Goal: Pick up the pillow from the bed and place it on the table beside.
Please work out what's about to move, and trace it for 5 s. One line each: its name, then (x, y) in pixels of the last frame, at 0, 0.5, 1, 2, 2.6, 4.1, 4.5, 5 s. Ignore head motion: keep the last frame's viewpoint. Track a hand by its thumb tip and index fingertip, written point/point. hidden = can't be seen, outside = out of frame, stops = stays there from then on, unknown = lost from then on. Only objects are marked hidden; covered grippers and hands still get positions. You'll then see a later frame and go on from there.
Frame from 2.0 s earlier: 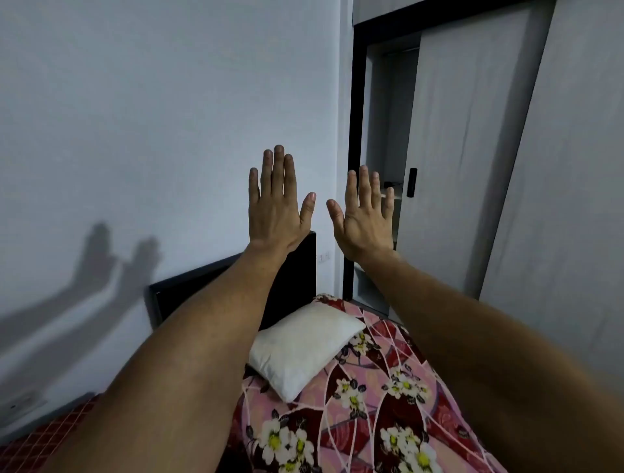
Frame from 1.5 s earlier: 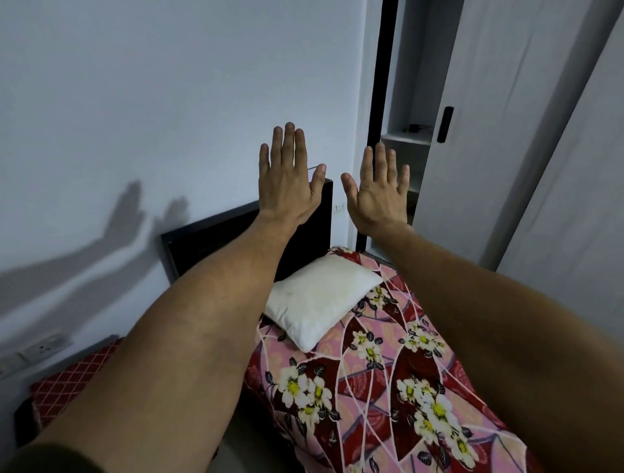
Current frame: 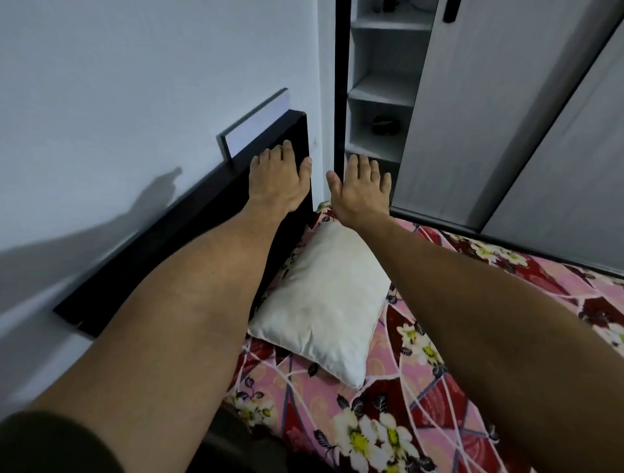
white pillow: (325, 293) (325, 293) (325, 293) (338, 291) (337, 293) (565, 273) outside outside
left hand: (305, 161)/(281, 147) (307, 202)/(293, 192) (315, 238)/(304, 235) (313, 257)/(294, 256) (312, 250)/(295, 259) (534, 140)/(479, 158) outside outside
right hand: (333, 173)/(356, 156) (335, 214)/(358, 207) (345, 255)/(362, 255) (363, 278)/(386, 288) (366, 274)/(385, 295) outside outside unknown

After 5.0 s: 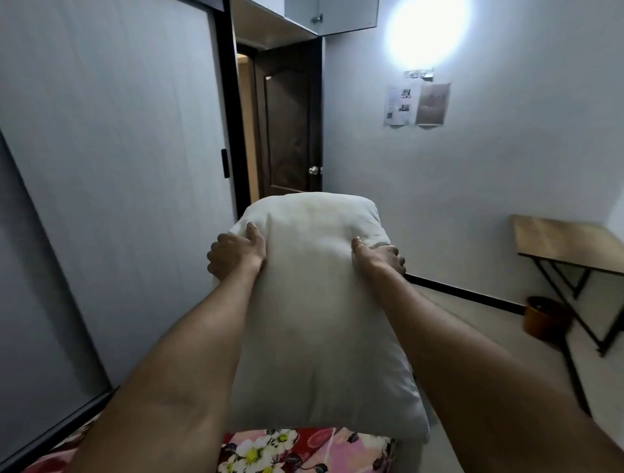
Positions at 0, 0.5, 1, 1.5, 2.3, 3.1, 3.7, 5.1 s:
white pillow: (314, 305) (402, 311) (481, 320) (517, 311) (561, 301) (550, 267) (538, 245) (567, 225)
left hand: (248, 224)/(223, 244) (346, 216)/(318, 233) (418, 216)/(388, 232) (455, 211)/(423, 224) (505, 204)/(469, 217) (502, 188)/(474, 200) (496, 174)/(473, 185) (534, 170)/(512, 180)
right hand: (359, 236)/(387, 253) (467, 242)/(505, 269) (564, 247)/(609, 282) (610, 244)/outside outside (622, 211)/outside (599, 194)/outside (618, 183)/outside

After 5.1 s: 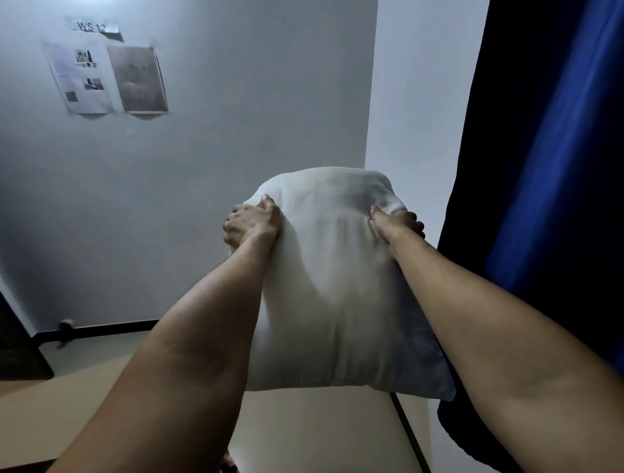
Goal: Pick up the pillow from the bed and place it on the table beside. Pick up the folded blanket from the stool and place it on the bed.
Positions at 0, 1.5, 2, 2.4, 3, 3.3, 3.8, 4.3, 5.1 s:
white pillow: (333, 275) (330, 201) (334, 198) (333, 203) (334, 220) (335, 225) (336, 234) (335, 237) (327, 214)
left hand: (263, 197)/(238, 217) (298, 178)/(285, 189) (304, 181)/(292, 192) (309, 187)/(297, 197) (311, 205)/(299, 214) (312, 210)/(301, 219) (314, 218)/(302, 227) (313, 220)/(300, 229) (304, 185)/(294, 188)
right hand: (373, 205)/(401, 222) (357, 177)/(375, 186) (357, 177)/(374, 183) (355, 184)/(370, 190) (355, 202)/(368, 208) (354, 205)/(369, 210) (355, 213)/(368, 218) (354, 216)/(368, 220) (323, 185)/(331, 187)

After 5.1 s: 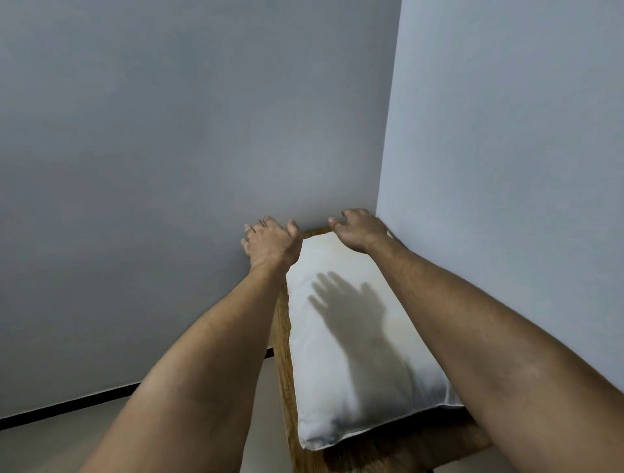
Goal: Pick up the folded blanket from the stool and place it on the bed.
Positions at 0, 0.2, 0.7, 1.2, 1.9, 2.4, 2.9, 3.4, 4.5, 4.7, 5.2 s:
left hand: (287, 222)/(263, 224) (265, 218)/(237, 219) (101, 254)/(53, 263) unknown
right hand: (331, 217)/(345, 214) (309, 213)/(324, 206) (181, 233)/(214, 208) outside unknown

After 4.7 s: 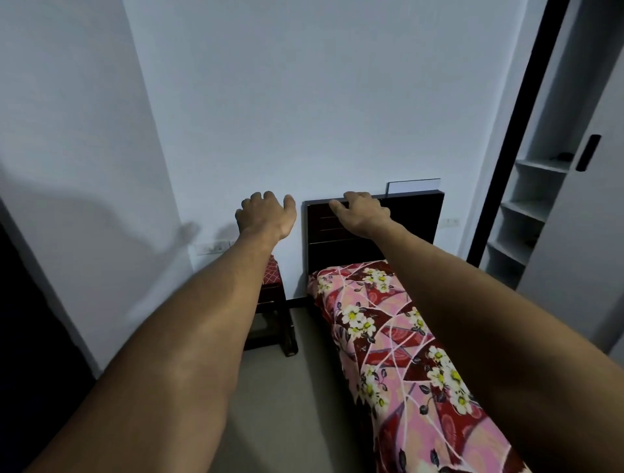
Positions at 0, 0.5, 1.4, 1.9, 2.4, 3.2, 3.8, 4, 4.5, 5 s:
left hand: (285, 196)/(266, 199) (258, 199)/(241, 205) (251, 181)/(236, 186) (227, 180)/(216, 186) (227, 184)/(219, 191) (235, 190)/(227, 196) (235, 200)/(229, 207) (236, 207)/(230, 215) (242, 232)/(238, 242) (242, 253)/(236, 260)
right hand: (332, 200)/(347, 197) (296, 199)/(308, 202) (276, 180)/(284, 180) (249, 181)/(258, 182) (245, 185)/(254, 187) (246, 191)/(253, 193) (243, 202)/(251, 206) (244, 210)/(252, 214) (254, 234)/(260, 238) (261, 254)/(268, 260)

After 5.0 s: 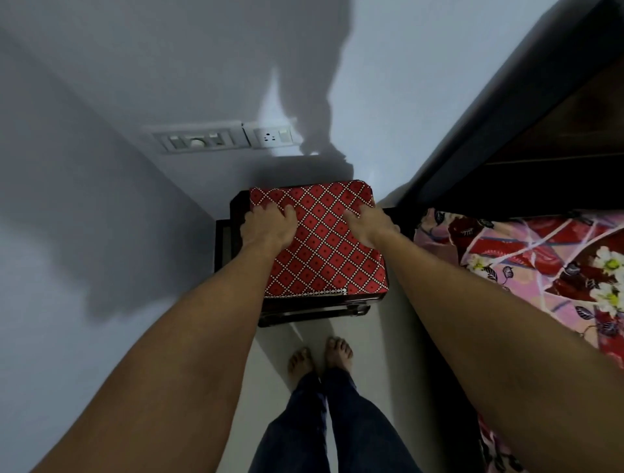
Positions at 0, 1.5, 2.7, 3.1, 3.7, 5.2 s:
folded red patterned blanket: (317, 239) (316, 238) (584, 227) outside hidden hidden
left hand: (287, 204)/(270, 209) (269, 217)/(254, 237) (522, 109)/(453, 140) outside unknown
right hand: (345, 207)/(357, 213) (347, 233)/(361, 235) outside outside unknown

